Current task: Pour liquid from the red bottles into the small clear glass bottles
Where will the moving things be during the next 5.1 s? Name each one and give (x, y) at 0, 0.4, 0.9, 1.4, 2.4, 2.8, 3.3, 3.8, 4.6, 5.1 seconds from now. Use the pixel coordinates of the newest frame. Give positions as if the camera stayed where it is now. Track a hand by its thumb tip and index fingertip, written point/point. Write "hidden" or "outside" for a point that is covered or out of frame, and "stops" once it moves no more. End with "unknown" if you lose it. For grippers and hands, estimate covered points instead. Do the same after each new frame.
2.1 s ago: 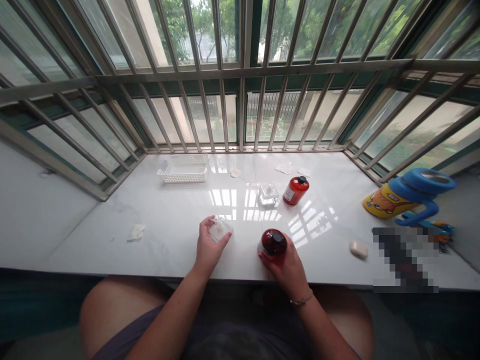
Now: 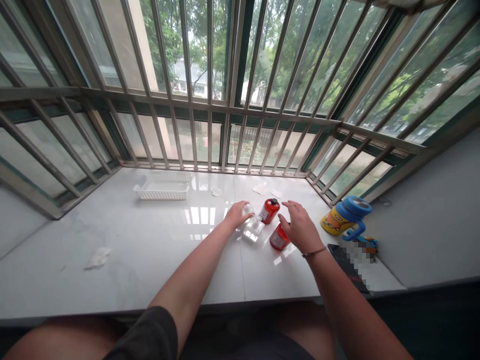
red bottle with black top: (269, 211) (263, 208) (191, 241) (191, 241) (191, 241) (211, 264) (248, 271) (247, 269) (247, 282) (239, 307)
small square clear glass bottle: (253, 231) (253, 231) (253, 231) (245, 218) stops
small square clear glass bottle: (247, 211) (209, 220) (150, 247) (158, 249) (181, 252) (186, 254) (186, 255) (186, 255) (186, 255) (189, 259)
small black bottle cap: (274, 202) (267, 197) (195, 229) (195, 229) (195, 229) (216, 251) (256, 257) (254, 256) (255, 266) (248, 284)
left hand: (254, 215)/(249, 204) (216, 221)/(213, 213) (156, 245)/(152, 236) (164, 247)/(161, 237) (185, 253)/(185, 241) (189, 255)/(189, 242) (189, 254)/(189, 242) (189, 254)/(189, 241) (189, 254)/(189, 242) (194, 257)/(192, 244)
right hand: (281, 215)/(282, 204) (262, 201)/(266, 198) (238, 226)/(235, 206) (254, 217)/(250, 203) (211, 236)/(215, 217) (220, 249)/(222, 242) (261, 251)/(257, 246) (251, 252)/(258, 242) (251, 252)/(254, 244) (242, 257)/(246, 247)

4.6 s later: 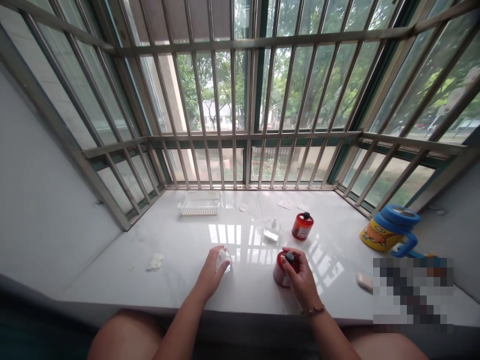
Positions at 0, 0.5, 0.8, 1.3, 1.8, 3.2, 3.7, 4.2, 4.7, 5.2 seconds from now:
red bottle with black top: (284, 269) (279, 281) (277, 283) (276, 277) stops
small black bottle cap: (289, 257) (285, 271) (284, 273) (281, 266) (278, 263) stops
right hand: (284, 259)/(286, 253) (276, 264)/(279, 256) (276, 265)/(276, 255) (277, 265)/(278, 256) (277, 266)/(280, 258) stops

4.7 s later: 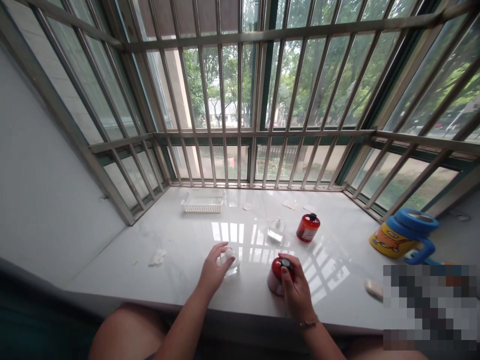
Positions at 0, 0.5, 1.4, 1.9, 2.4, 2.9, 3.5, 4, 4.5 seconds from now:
small square clear glass bottle: (230, 262) (230, 262) (230, 262) (230, 262) (230, 262) (230, 262) (230, 262) (227, 263) (247, 272)
white pump cap with tube: (228, 253) (227, 251) (193, 242) hidden hidden hidden (164, 267) stops
small black bottle cap: (286, 263) (286, 264) (286, 263) (285, 263) (285, 262) (286, 263) (315, 262) (311, 275) (311, 273)
left hand: (233, 256)/(231, 253) (232, 254)/(231, 246) (196, 244)/(196, 235) (168, 261)/(172, 249) (167, 258)/(165, 246) (184, 256)/(181, 249) (231, 276)/(233, 266) (230, 270)/(221, 251) (250, 290)/(239, 261)
right hand: (285, 268)/(281, 257) (285, 268)/(281, 258) (285, 269)/(282, 258) (284, 269)/(282, 258) (284, 268)/(282, 258) (285, 269)/(282, 258) (304, 259)/(305, 262) (306, 269)/(318, 287) (279, 309)/(283, 282)

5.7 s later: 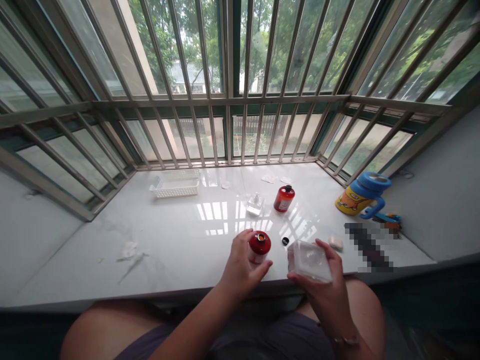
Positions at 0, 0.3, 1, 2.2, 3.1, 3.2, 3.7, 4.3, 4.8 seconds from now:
red bottle with black top: (258, 248) (257, 243) (237, 252) (235, 268) (238, 267) stops
small square clear glass bottle: hidden hidden (272, 258) (256, 260) stops
left hand: (267, 262)/(256, 233) (267, 256)/(254, 226) (249, 272)/(234, 236) (241, 290)/(239, 249) (248, 286)/(241, 248) stops

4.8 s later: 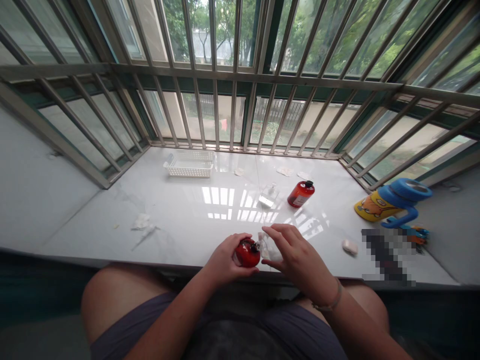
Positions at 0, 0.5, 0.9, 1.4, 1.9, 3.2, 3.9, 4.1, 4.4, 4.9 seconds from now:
right hand: (267, 256)/(262, 229) (268, 255)/(263, 230) (268, 253)/(263, 230) (270, 250)/(262, 231) (273, 246)/(261, 230) (275, 244)/(261, 228) (281, 240)/(262, 227) stops

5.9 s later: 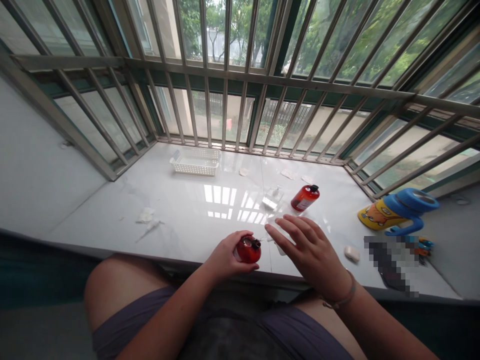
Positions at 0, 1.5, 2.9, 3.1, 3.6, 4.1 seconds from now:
small square clear glass bottle: (280, 240) (277, 233) (271, 240) (270, 241) (275, 240) (275, 241)
right hand: (284, 239)/(267, 228) (278, 241)/(260, 233) (274, 241)/(253, 235) (276, 240)/(254, 231) (270, 254)/(270, 226) (270, 255)/(270, 227)

